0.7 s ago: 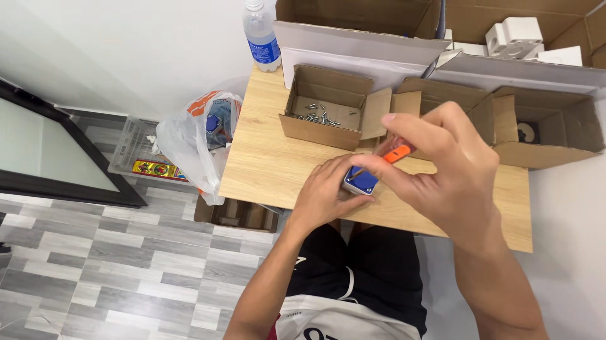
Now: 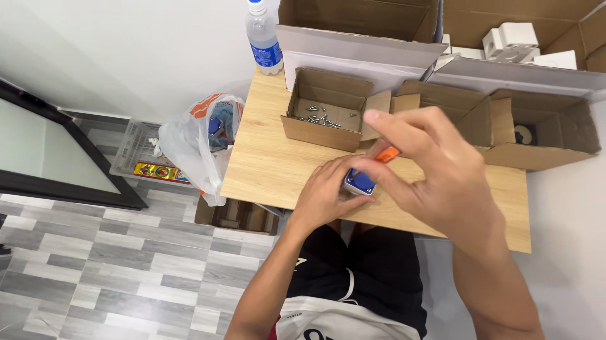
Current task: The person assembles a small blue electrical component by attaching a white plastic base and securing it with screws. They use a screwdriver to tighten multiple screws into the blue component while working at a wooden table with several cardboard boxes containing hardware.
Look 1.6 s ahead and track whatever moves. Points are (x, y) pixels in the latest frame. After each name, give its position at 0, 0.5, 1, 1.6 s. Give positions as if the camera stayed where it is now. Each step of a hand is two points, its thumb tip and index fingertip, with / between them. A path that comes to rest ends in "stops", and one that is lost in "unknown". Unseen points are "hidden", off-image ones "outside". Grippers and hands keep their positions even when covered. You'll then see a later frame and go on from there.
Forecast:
blue and white electrical component: (361, 182) (359, 181) (354, 180) (337, 171)
orange-handled screwdriver: (381, 158) (365, 148) (368, 136) (505, 128)
left hand: (373, 201)/(364, 160) (369, 199)/(359, 157) (362, 197)/(359, 154) (342, 189)/(334, 150)
right hand: (356, 162)/(371, 119) (354, 150)/(364, 119) (363, 133)/(368, 102) (544, 145)/(577, 156)

